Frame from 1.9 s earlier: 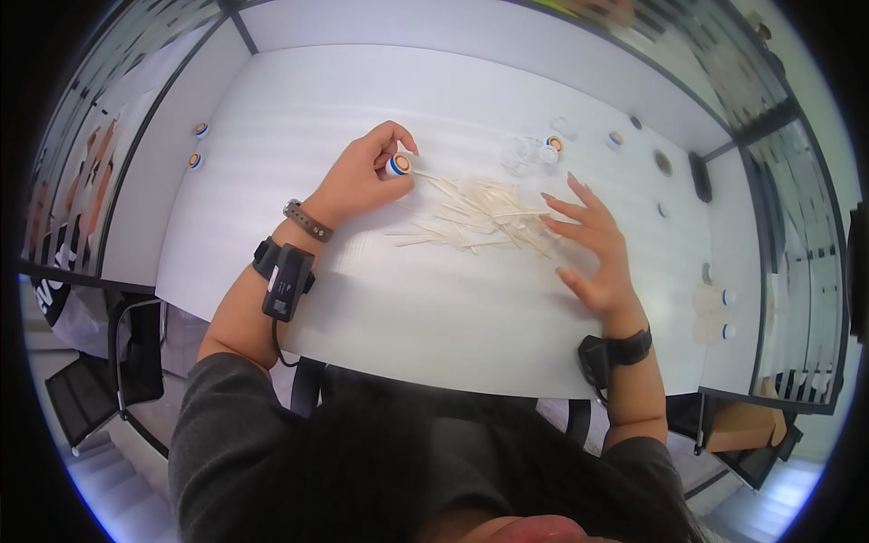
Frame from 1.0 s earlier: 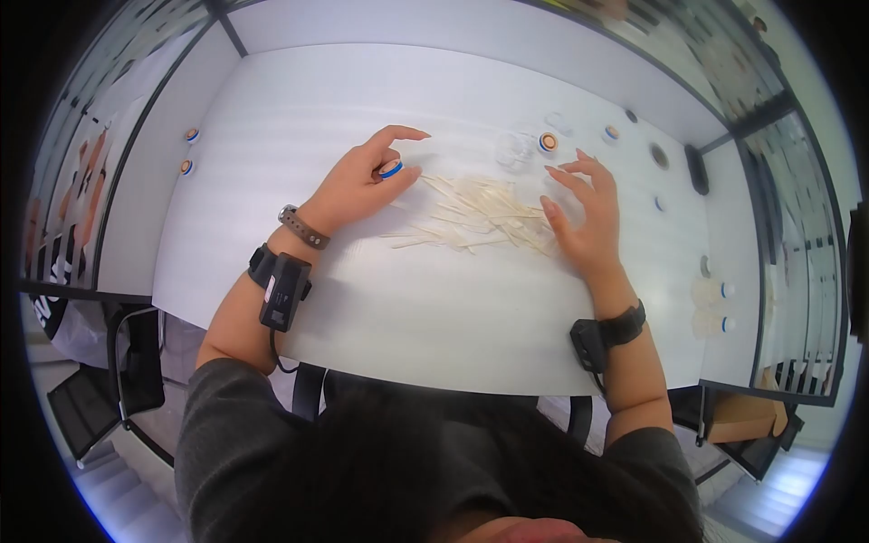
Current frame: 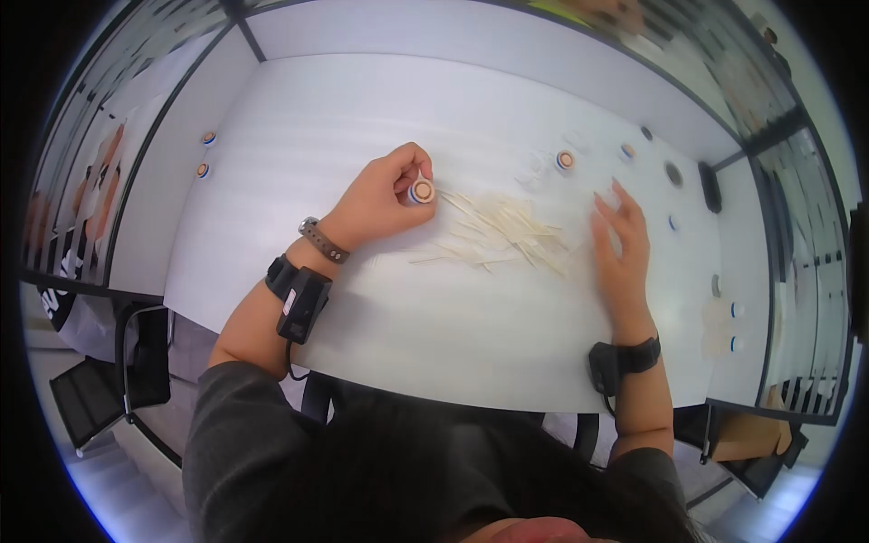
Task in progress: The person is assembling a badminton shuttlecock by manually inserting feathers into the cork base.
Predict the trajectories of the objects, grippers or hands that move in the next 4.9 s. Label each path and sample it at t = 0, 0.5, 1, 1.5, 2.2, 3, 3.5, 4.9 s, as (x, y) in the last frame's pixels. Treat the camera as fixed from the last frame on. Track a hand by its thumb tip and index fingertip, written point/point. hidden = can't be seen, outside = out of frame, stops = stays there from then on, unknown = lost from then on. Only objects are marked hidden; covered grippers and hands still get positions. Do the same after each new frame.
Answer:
white cork base with blue band: (421, 191) (427, 193) (430, 188) (465, 235) (470, 262) (477, 259) (489, 268) (501, 267)
white plastic shuttlecock frame: (614, 239) (614, 239) (632, 238) (550, 237) (501, 263) (509, 266) (520, 273) hidden
left hand: (430, 201)/(426, 183) (443, 202)/(428, 188) (446, 198)/(439, 181) (471, 241)/(489, 216) (470, 274)/(497, 240) (474, 274)/(476, 247) (488, 285)/(485, 257) (489, 282)/(522, 240)
right hand: (596, 222)/(597, 197) (609, 227)/(614, 197) (617, 225)/(616, 199) (539, 242)/(560, 211) (503, 269)/(502, 245) (496, 272)/(502, 263) (505, 251)/(505, 262) (530, 229)/(499, 254)

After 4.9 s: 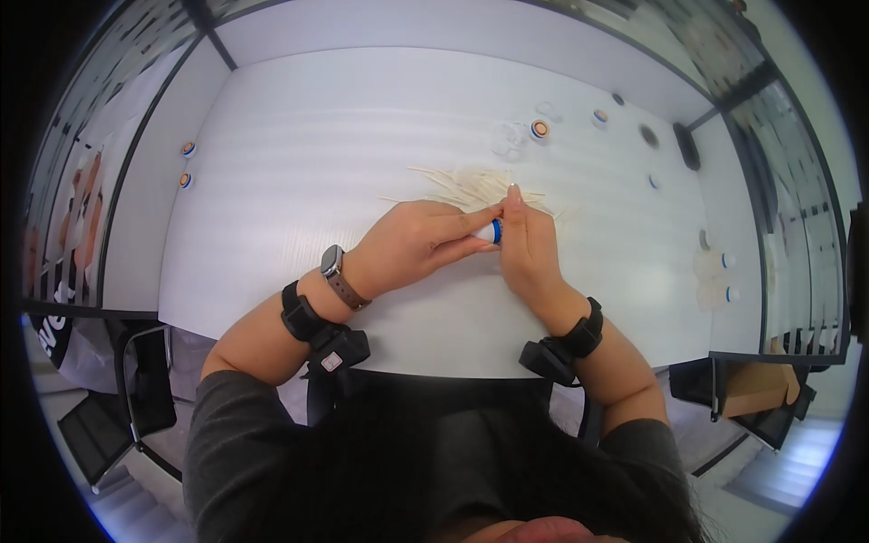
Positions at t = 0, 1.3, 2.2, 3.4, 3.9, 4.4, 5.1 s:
white cork base with blue band: (489, 231) (459, 214) (461, 204) (424, 218) (424, 198) (424, 206) (425, 217)
white plastic shuttlecock frame: hidden (476, 228) (470, 223) (451, 213) (441, 186) (439, 176) (445, 205)
left hand: (479, 248)/(507, 202) (464, 232)/(477, 208) (461, 218)/(472, 201) (442, 214)/(438, 213) (425, 218)/(447, 179) (425, 209)/(441, 166) (455, 223)/(452, 199)
right hand: (513, 192)/(485, 222) (483, 227)/(480, 224) (496, 204)/(504, 213) (478, 229)/(467, 220) (481, 218)/(477, 215) (477, 230)/(471, 195) (484, 218)/(478, 205)

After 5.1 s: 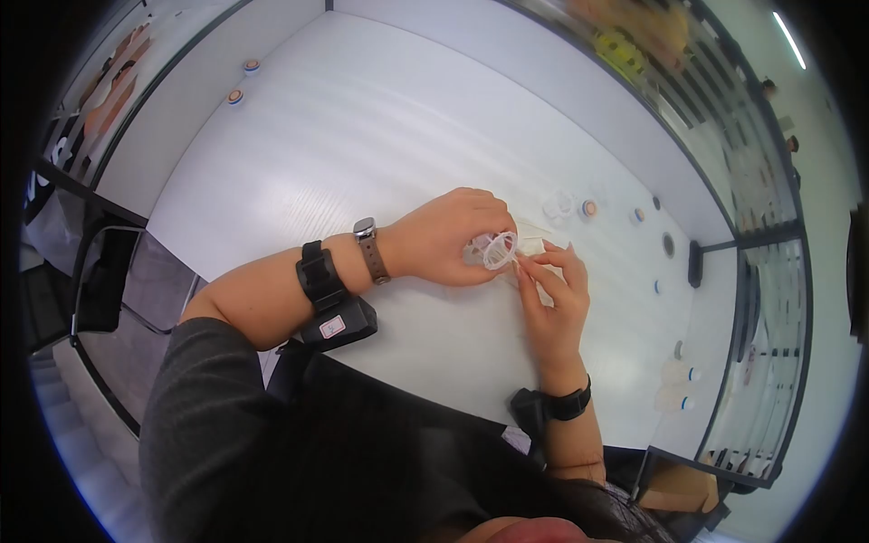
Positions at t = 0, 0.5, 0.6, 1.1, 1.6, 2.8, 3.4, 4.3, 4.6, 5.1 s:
white feather: (534, 270) (538, 278) (539, 279) (536, 269) (539, 269) (538, 271) (547, 278) (554, 281) (539, 284) (545, 270)
left hand: (499, 269)/(506, 247) (497, 262)/(502, 258) (499, 264)/(502, 261) (502, 266)/(496, 258) (499, 267)/(504, 263) (497, 269)/(495, 262) (499, 261)/(503, 258) (506, 266)/(525, 238) (505, 261)/(527, 234) (494, 267)/(539, 241)
right hand: (520, 272)/(522, 260) (532, 269)/(535, 274) (536, 270)/(539, 279) (540, 273)/(543, 286) (542, 277)/(549, 266) (550, 266)/(545, 271) (531, 271)/(535, 269) (542, 276)/(546, 262) (531, 280)/(538, 267) (536, 273)/(538, 264)

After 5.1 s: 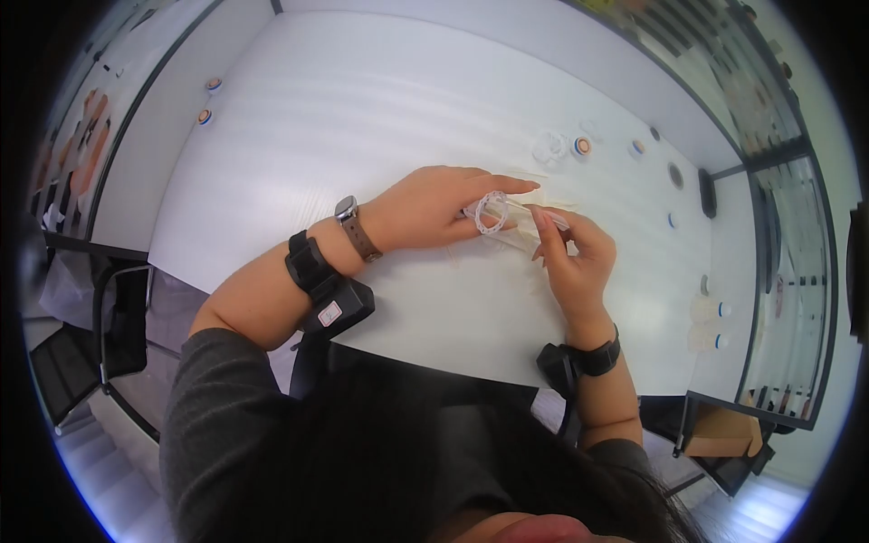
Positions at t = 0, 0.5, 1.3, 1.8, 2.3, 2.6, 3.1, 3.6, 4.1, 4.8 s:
white cork base with blue band: (470, 212) (469, 215) (470, 212) (470, 221) (471, 224) (472, 226) (471, 225) (475, 229) (478, 233) (456, 191)
white plastic shuttlecock frame: (490, 213) (488, 214) (489, 210) (490, 220) (492, 224) (492, 228) (491, 226) (493, 230) (493, 232) (476, 179)
white feather: (543, 214) (543, 219) (542, 219) (546, 219) (537, 227) (535, 226) (533, 228) (530, 228) (525, 228) (505, 174)
left hand: (489, 221)/(531, 186) (495, 230)/(534, 187) (499, 227)/(538, 172) (495, 238)/(540, 185) (494, 244)/(544, 188) (488, 247)/(543, 192) (490, 244)/(543, 192) (495, 238)/(552, 192) (501, 247)/(545, 200) (500, 201)/(495, 159)
right hand: (535, 219)/(535, 209) (531, 221)/(532, 213) (539, 216)/(531, 201) (529, 218)/(529, 234) (524, 224)/(521, 231) (521, 225)/(524, 236) (521, 227)/(527, 241) (513, 229)/(517, 251) (512, 229)/(524, 258) (537, 218)/(540, 213)

